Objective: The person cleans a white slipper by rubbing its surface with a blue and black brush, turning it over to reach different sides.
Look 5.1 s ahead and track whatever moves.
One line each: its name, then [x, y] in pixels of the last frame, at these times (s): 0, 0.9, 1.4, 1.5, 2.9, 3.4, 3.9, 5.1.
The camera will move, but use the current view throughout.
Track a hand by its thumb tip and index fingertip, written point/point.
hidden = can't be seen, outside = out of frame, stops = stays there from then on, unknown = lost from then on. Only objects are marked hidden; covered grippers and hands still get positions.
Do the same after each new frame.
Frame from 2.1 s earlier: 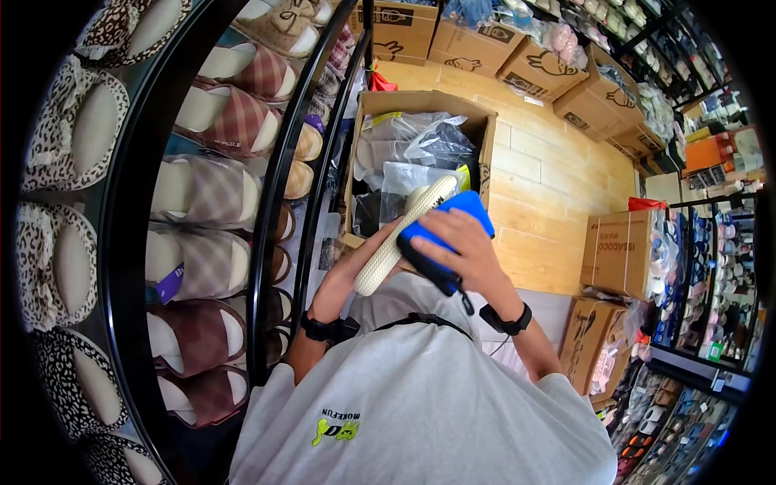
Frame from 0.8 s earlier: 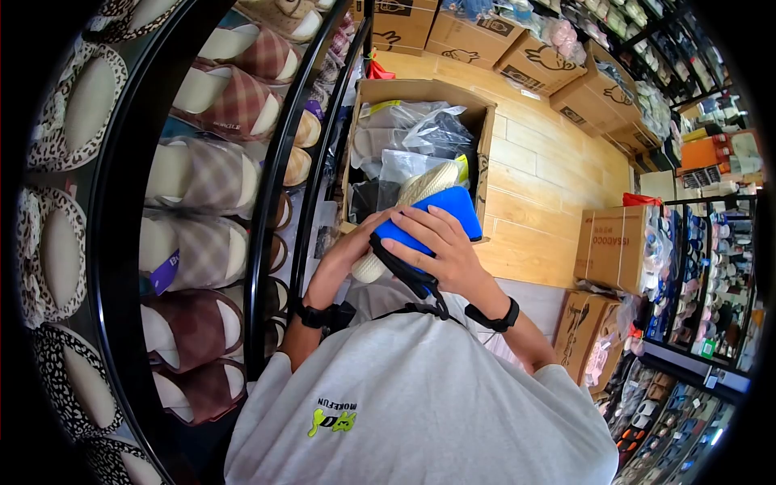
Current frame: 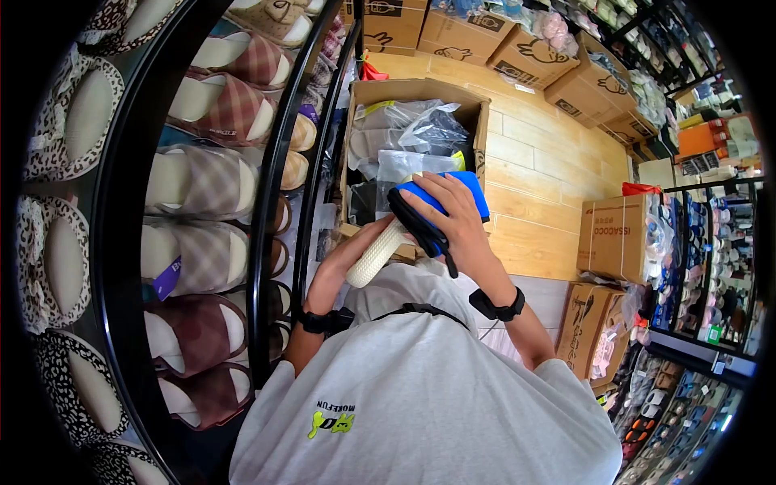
white slipper: [396, 232] [394, 229] [382, 214] [381, 214] [390, 215] stops
blue and black brush: [436, 210] [438, 212] [428, 223] [423, 224] [432, 201] [431, 215] [424, 230] [422, 233]
left hand: [382, 204]/[400, 223] [374, 211]/[391, 236] [366, 202]/[382, 224] [365, 202]/[383, 221] [377, 189]/[396, 215] [370, 218]/[391, 214] [368, 214]/[398, 212] [369, 244]/[379, 206]
right hand: [418, 228]/[401, 190] [427, 224]/[418, 188] [418, 234]/[396, 208] [416, 237]/[391, 213] [420, 212]/[416, 172] [418, 228]/[402, 193] [416, 245]/[387, 219] [411, 254]/[382, 231]

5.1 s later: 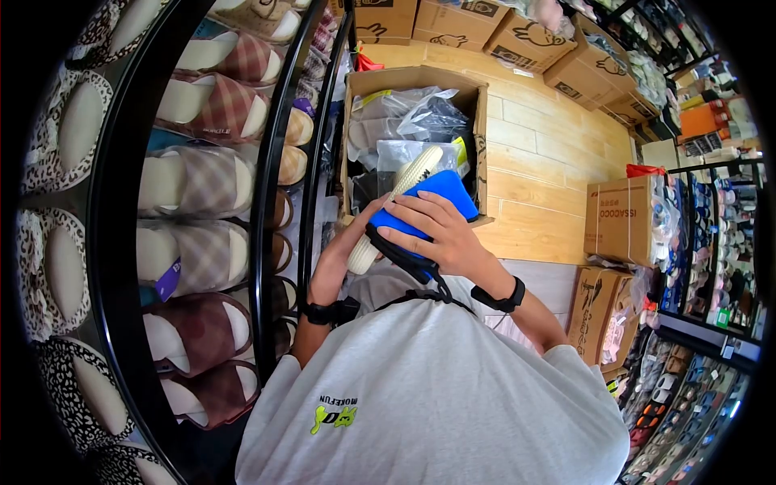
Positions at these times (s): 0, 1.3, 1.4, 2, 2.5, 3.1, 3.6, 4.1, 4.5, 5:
blue and black brush: [422, 219] [430, 199] [424, 208] [437, 202] [442, 207] [434, 216] [436, 211] [432, 223] stops
left hand: [370, 233]/[378, 195] [364, 229]/[379, 199] [363, 228]/[375, 195] [374, 227]/[384, 200] [378, 232]/[392, 195] [373, 233]/[383, 201] [370, 235]/[383, 209] [373, 230]/[387, 203] [374, 200]/[394, 218] [373, 217]/[387, 202]
right hand: [412, 241]/[381, 219] [413, 221]/[392, 183] [408, 229]/[384, 195] [420, 219]/[407, 186] [424, 228]/[409, 194] [422, 234]/[398, 203] [418, 227]/[409, 186] [425, 240]/[400, 214] [420, 243]/[397, 218] [422, 239]/[392, 217]

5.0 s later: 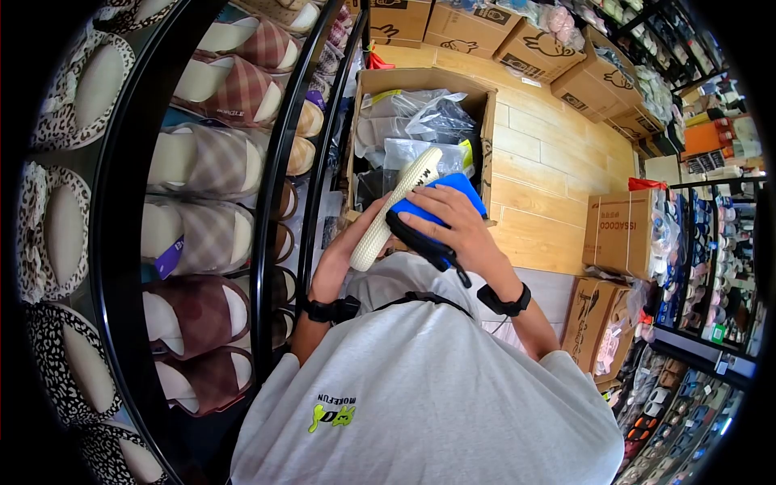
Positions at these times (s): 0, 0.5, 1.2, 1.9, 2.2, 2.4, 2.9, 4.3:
blue and black brush: [435, 217] [432, 205] [439, 209] [435, 216] [431, 229] [437, 214] [438, 198] [442, 200]
left hand: [379, 211]/[393, 198] [371, 191]/[387, 209] [375, 193]/[392, 214] [370, 209]/[391, 204] [372, 203]/[391, 214] [373, 196]/[389, 222] [377, 196]/[398, 221] [368, 191]/[389, 211]
right hand: [429, 233]/[401, 208] [424, 223]/[402, 191] [430, 222]/[411, 191] [423, 233]/[411, 203] [420, 242]/[399, 218] [424, 225]/[419, 188] [419, 213]/[420, 171] [427, 215]/[413, 180]

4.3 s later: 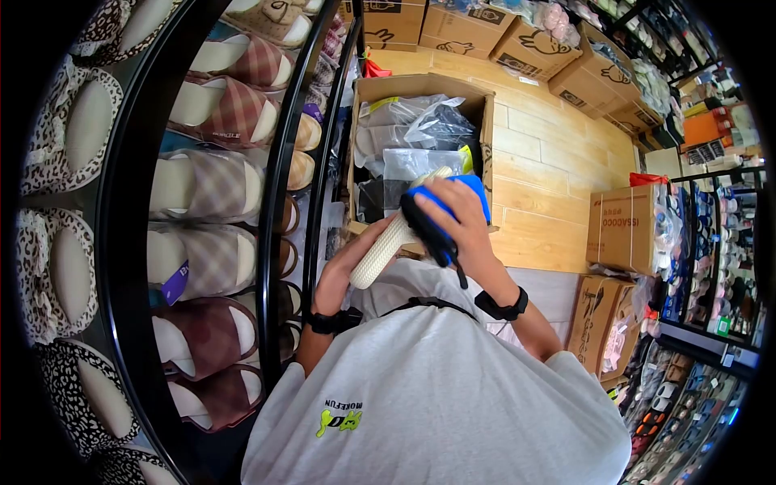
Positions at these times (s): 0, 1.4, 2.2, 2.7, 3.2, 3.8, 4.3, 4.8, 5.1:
blue and black brush: [443, 216] [425, 217] [424, 221] [431, 208] [437, 211] [430, 227] [434, 226] stops
left hand: [369, 206]/[390, 225] [373, 247]/[377, 208] [372, 238]/[377, 211] [378, 207]/[398, 215] [390, 244]/[393, 212] [377, 235]/[391, 211] [381, 243]/[391, 210] [381, 232]/[396, 215] [383, 240]/[391, 215]
right hand: [429, 230]/[413, 197] [413, 235]/[390, 201] [411, 239]/[388, 206] [417, 225]/[402, 188] [417, 226]/[407, 190] [418, 244]/[395, 213] [425, 245]/[404, 212] [421, 241]/[408, 205] [425, 245]/[405, 211]

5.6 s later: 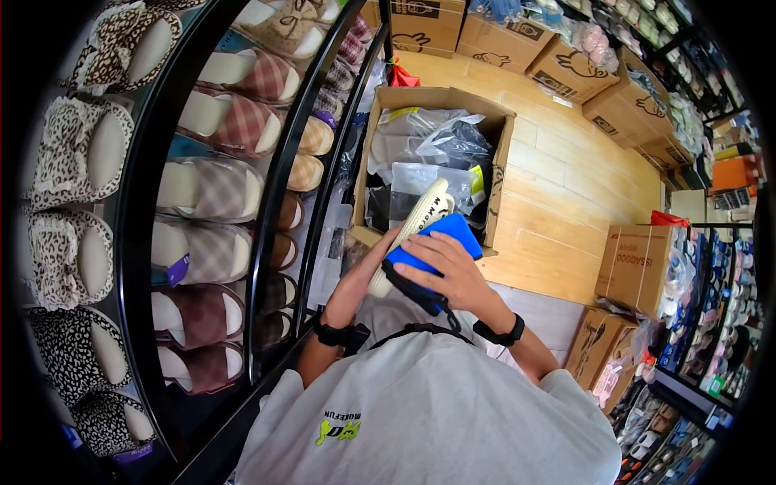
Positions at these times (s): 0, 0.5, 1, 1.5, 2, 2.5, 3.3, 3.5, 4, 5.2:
white slipper: [410, 234] [418, 224] [398, 212] [395, 217] [403, 230] [399, 236] [400, 241] [398, 242] [398, 247] [399, 252]
blue and black brush: [432, 258] [445, 237] [441, 194] [436, 190] [447, 213] [439, 231] [425, 262] [438, 247] [438, 256] [439, 261]
left hand: [386, 263]/[398, 228] [398, 246]/[410, 218] [378, 195]/[398, 219] [381, 197]/[400, 225] [385, 254]/[394, 230] [380, 260]/[392, 237] [377, 260]/[389, 231] [374, 265]/[393, 247] [376, 252]/[395, 257] [371, 277]/[391, 265]
right hand: [423, 277]/[396, 258] [427, 260]/[411, 226] [420, 215]/[417, 174] [426, 205]/[410, 175] [436, 232]/[416, 200] [420, 251]/[406, 218] [416, 279]/[391, 260] [418, 265]/[406, 234] [419, 274]/[403, 245] [421, 275]/[405, 249]

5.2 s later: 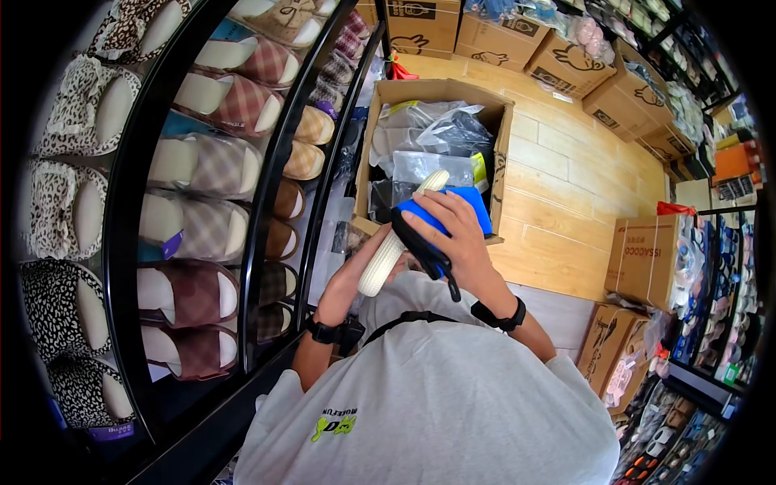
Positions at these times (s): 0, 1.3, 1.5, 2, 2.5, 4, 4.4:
left hand: [372, 260]/[392, 246] [380, 234]/[398, 238] [384, 222]/[402, 243] [377, 214]/[399, 235] [371, 220]/[391, 237] [385, 209]/[407, 236] [382, 247]/[396, 229]

